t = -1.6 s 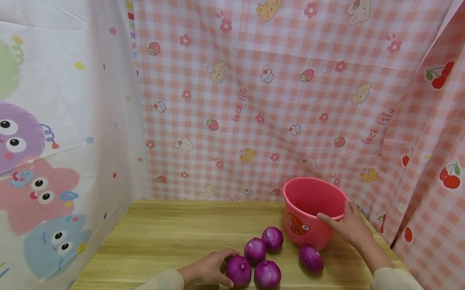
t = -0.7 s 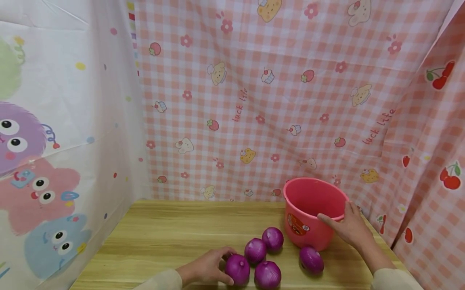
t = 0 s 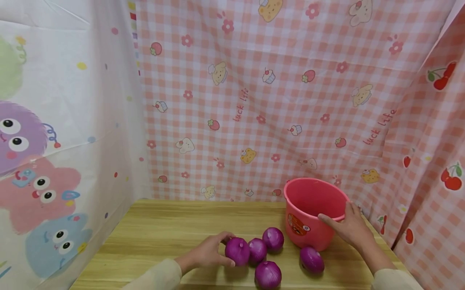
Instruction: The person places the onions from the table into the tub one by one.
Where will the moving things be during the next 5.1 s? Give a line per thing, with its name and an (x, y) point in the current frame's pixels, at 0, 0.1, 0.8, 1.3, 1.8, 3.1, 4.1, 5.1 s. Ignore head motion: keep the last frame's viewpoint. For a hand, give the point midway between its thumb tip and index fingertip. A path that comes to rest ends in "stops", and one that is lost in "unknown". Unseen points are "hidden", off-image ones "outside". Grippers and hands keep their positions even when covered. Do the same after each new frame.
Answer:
purple onion: (237, 251) (238, 248) (245, 232) (254, 220) (263, 205) (296, 188) (310, 208) (310, 208)
left hand: (235, 246) (236, 244) (242, 227) (251, 216) (259, 202) (293, 187) (289, 186) (258, 193)

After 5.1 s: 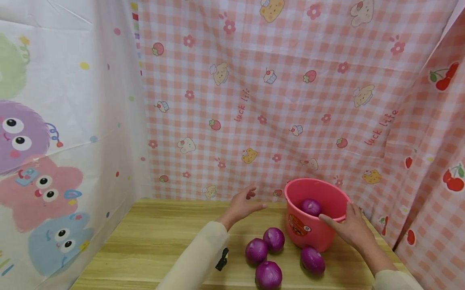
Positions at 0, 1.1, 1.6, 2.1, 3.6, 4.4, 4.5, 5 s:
purple onion: (256, 251) (256, 251) (256, 251) (256, 251) (251, 244) (249, 226) (251, 224) (255, 214)
left hand: (259, 193) (242, 223) (246, 239) (250, 243) (249, 241) (249, 223) (250, 221) (254, 211)

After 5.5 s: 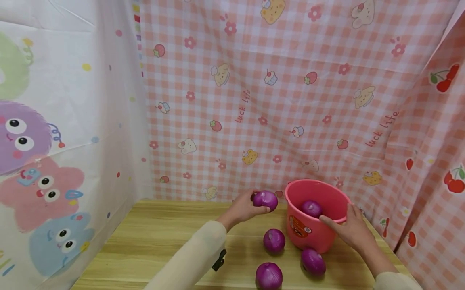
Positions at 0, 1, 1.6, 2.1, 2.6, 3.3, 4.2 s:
purple onion: (265, 201) (295, 190) (306, 204) hidden hidden hidden hidden
left hand: (264, 199) (294, 187) (299, 187) (284, 186) (274, 197) (259, 217) (259, 254)

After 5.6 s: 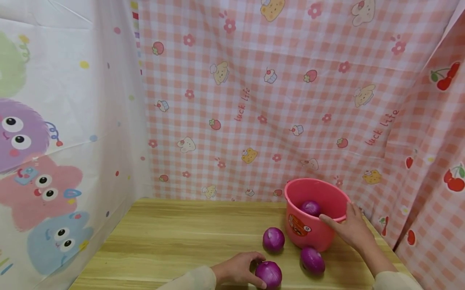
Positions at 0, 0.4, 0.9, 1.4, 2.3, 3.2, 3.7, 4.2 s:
purple onion: (268, 275) (269, 275) (268, 271) (267, 259) (272, 235) (278, 208) (285, 196) (297, 192)
left hand: (263, 268) (264, 268) (263, 264) (262, 253) (268, 229) (275, 204) (282, 193) (295, 189)

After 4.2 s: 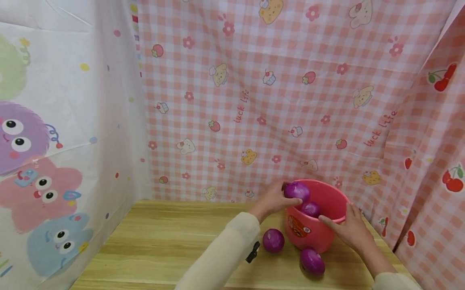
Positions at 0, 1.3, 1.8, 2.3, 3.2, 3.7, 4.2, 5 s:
purple onion: (296, 193) (324, 216) stops
left hand: (294, 190) (285, 187) (275, 195) (269, 207) (266, 229) (268, 232) (271, 237) (271, 236)

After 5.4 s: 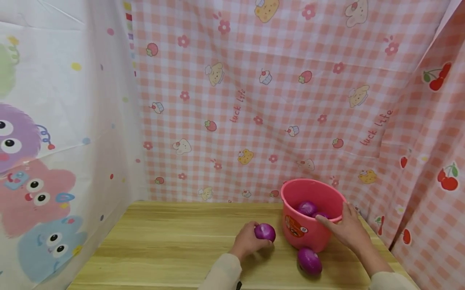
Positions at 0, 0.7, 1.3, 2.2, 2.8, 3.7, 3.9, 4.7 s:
purple onion: (265, 234) (258, 217) (259, 192) (282, 186) (298, 196) (311, 206) stops
left hand: (263, 231) (256, 214) (258, 189) (279, 184) (296, 186) (273, 191) (270, 198) (276, 227)

